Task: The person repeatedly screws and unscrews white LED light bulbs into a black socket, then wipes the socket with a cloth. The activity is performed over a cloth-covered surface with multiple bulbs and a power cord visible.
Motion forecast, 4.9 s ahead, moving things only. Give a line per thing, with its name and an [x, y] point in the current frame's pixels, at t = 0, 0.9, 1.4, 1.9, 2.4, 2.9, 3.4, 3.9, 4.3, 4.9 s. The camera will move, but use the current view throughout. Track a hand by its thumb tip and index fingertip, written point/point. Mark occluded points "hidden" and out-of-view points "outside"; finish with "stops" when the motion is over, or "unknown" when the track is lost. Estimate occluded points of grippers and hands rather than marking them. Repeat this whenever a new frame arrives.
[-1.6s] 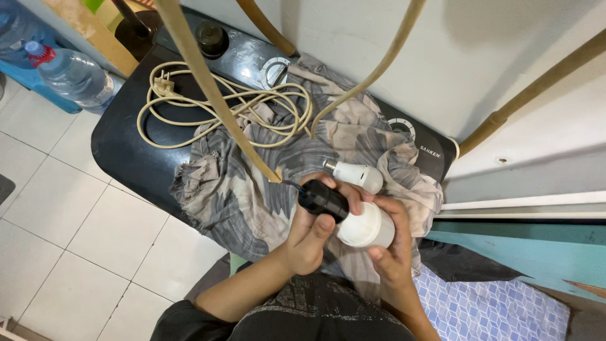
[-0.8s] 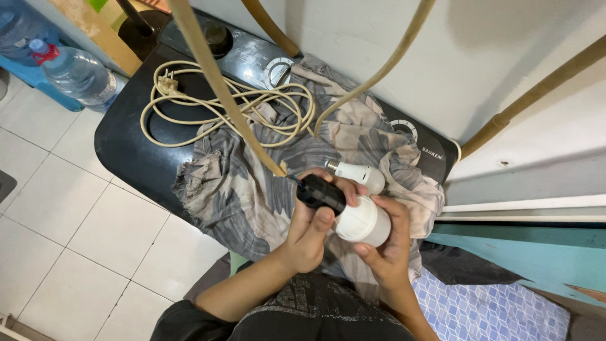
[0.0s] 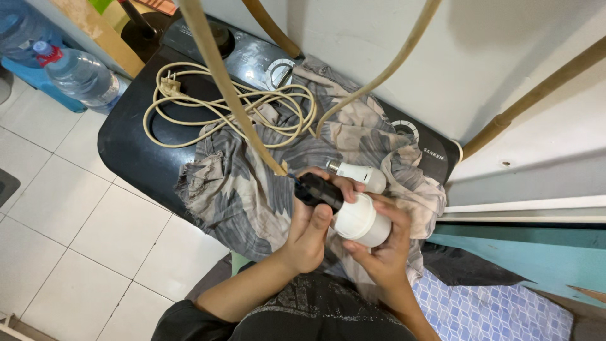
black lamp socket on a cord: [318, 192] [328, 199] [322, 199] [328, 203] [343, 221] [327, 201] [321, 199] [313, 197] [314, 196] [309, 201]
white cylindrical LED bulb: [363, 220] [366, 228] [360, 228] [360, 232] [370, 245] [365, 230] [362, 223] [360, 221] stops
left hand: [325, 210]/[330, 176] [335, 217]/[340, 185] [323, 214]/[334, 183] [330, 222]/[343, 188] [353, 244]/[365, 220] [335, 221]/[346, 196] [328, 216]/[341, 191] [316, 215]/[330, 188] [318, 214]/[332, 187] [316, 222]/[325, 192]
right hand: [345, 244]/[378, 205] [345, 246]/[378, 206] [376, 254]/[372, 192] [399, 232]/[352, 198] [394, 249]/[369, 202] [345, 252]/[371, 214] [390, 231]/[369, 199] [404, 247]/[382, 193] [374, 245]/[375, 199] [401, 243]/[373, 196]

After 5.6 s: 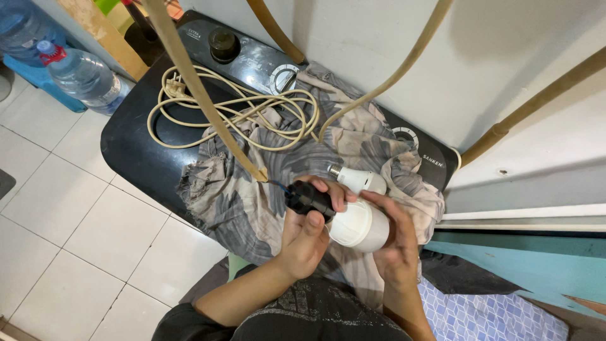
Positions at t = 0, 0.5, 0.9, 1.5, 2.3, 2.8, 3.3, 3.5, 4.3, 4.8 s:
white cylindrical LED bulb: [359, 225] [360, 225] [358, 226] [373, 214] [375, 154] [373, 160] stops
white rounded LED bulb: [362, 181] [362, 181] [362, 181] [362, 181] [362, 181] [362, 181] [370, 192] [382, 202] [371, 237] [371, 240]
left hand: [314, 220]/[324, 189] [316, 212]/[328, 187] [314, 216]/[328, 190] [313, 210]/[322, 184] [321, 206]/[326, 183] [321, 207]/[329, 185] [323, 209]/[330, 187] [315, 208]/[326, 183] [308, 212]/[331, 190] [318, 225]/[338, 200]
right hand: [394, 255]/[385, 203] [359, 254]/[384, 215] [398, 244]/[372, 200] [387, 239]/[390, 198] [374, 170]/[391, 147] [372, 180]/[405, 167] [360, 209]/[390, 184] [374, 217]/[391, 187] [363, 258]/[391, 217] [364, 263]/[390, 220]

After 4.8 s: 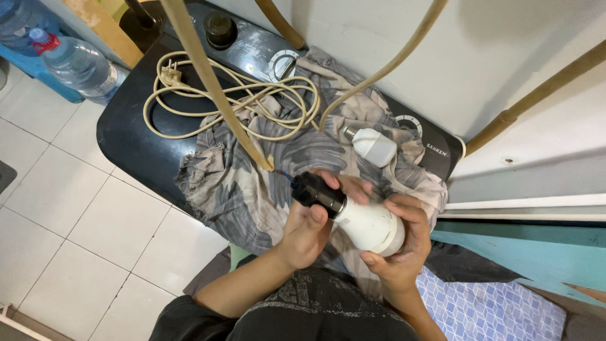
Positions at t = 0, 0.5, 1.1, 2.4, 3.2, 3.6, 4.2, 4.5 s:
black lamp socket on a cord: [318, 194] [312, 200] [316, 198] [309, 195] [308, 194] [323, 200] [318, 197] [326, 204]
white rounded LED bulb: [371, 227] [362, 228] [365, 231] [363, 224] [359, 222] [369, 231] [366, 229] [369, 235]
left hand: [316, 213]/[337, 188] [317, 221]/[329, 193] [315, 217]/[332, 192] [315, 213]/[326, 186] [314, 214]/[324, 186] [328, 224]/[341, 195] [324, 216]/[335, 190] [329, 227]/[343, 199]
right hand: [364, 251]/[391, 207] [401, 237]/[366, 197] [385, 253]/[364, 202] [339, 245]/[378, 210] [334, 244]/[374, 208] [384, 257]/[370, 207] [351, 250]/[380, 201] [383, 247]/[364, 203]

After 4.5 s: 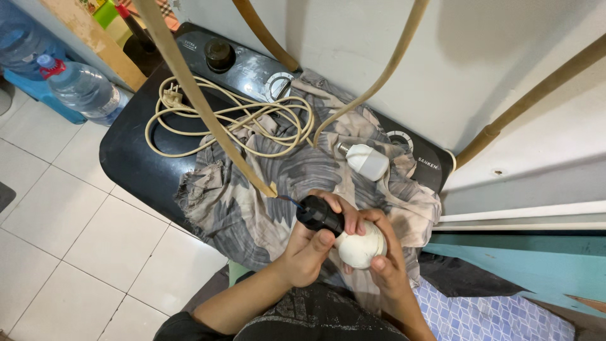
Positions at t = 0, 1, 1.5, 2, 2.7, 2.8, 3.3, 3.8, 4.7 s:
black lamp socket on a cord: [320, 215] [301, 201] [319, 222] [320, 227] [304, 208] [306, 210] [308, 202] [308, 209] [308, 211]
white rounded LED bulb: [361, 244] [347, 224] [357, 247] [361, 249] [352, 234] [353, 235] [357, 228] [356, 229] [356, 233]
left hand: [323, 237]/[337, 211] [303, 215]/[318, 190] [322, 241]/[338, 215] [328, 250]/[340, 224] [307, 225]/[319, 199] [308, 230]/[321, 201] [310, 215]/[321, 192] [309, 227]/[321, 199] [310, 229]/[321, 200]
right hand: [377, 257]/[359, 214] [387, 246]/[367, 194] [389, 240]/[355, 222] [386, 258]/[356, 227] [392, 245]/[351, 204] [390, 241]/[344, 211] [351, 258]/[372, 214] [380, 249]/[361, 207] [374, 256]/[363, 211]

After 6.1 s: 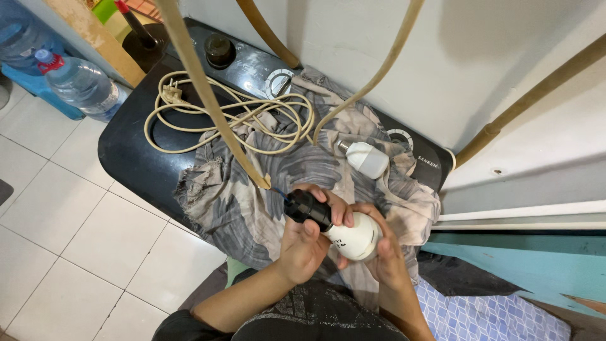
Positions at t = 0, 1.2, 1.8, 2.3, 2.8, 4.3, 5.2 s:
black lamp socket on a cord: [308, 209] [297, 199] [302, 199] [302, 197] [306, 196] [310, 200] [308, 204]
white cylindrical LED bulb: [366, 160] [366, 160] [366, 160] [366, 160] [370, 159] [355, 229] [357, 231]
white rounded LED bulb: [355, 236] [350, 189] [348, 183] stops
left hand: [306, 226]/[321, 201] [300, 209]/[311, 186] [305, 210]/[316, 189] [305, 207]/[316, 187] [305, 204]/[320, 187] [315, 223]/[328, 196] [315, 224]/[326, 199]
right hand: [389, 239]/[344, 208] [345, 208]/[360, 184] [344, 204]/[357, 183] [371, 190]/[388, 171] [371, 168]/[381, 145] [384, 238]/[362, 205] [388, 240]/[355, 205]

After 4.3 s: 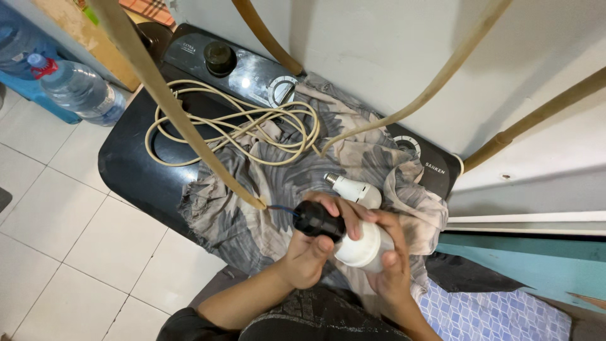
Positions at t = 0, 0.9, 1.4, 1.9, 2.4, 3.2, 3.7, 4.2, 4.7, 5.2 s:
black lamp socket on a cord: [319, 221] [317, 224] [301, 221] [301, 225] [314, 231] [310, 230] [310, 226] [309, 227] [314, 226] [313, 219]
left hand: [325, 246]/[337, 215] [325, 247]/[335, 218] [305, 242]/[315, 210] [309, 246]/[317, 215] [322, 255]/[333, 222] [316, 254]/[329, 223] [315, 247]/[327, 217] [316, 248]/[327, 221] [319, 247]/[333, 219] [321, 236]/[327, 209]
right hand: [393, 254]/[369, 217] [397, 255]/[361, 216] [343, 265]/[373, 225] [361, 283]/[377, 214] [390, 270]/[370, 218] [378, 270]/[367, 219] [343, 269]/[369, 223] [357, 281]/[365, 214] [367, 269]/[364, 221] [328, 263]/[363, 226]

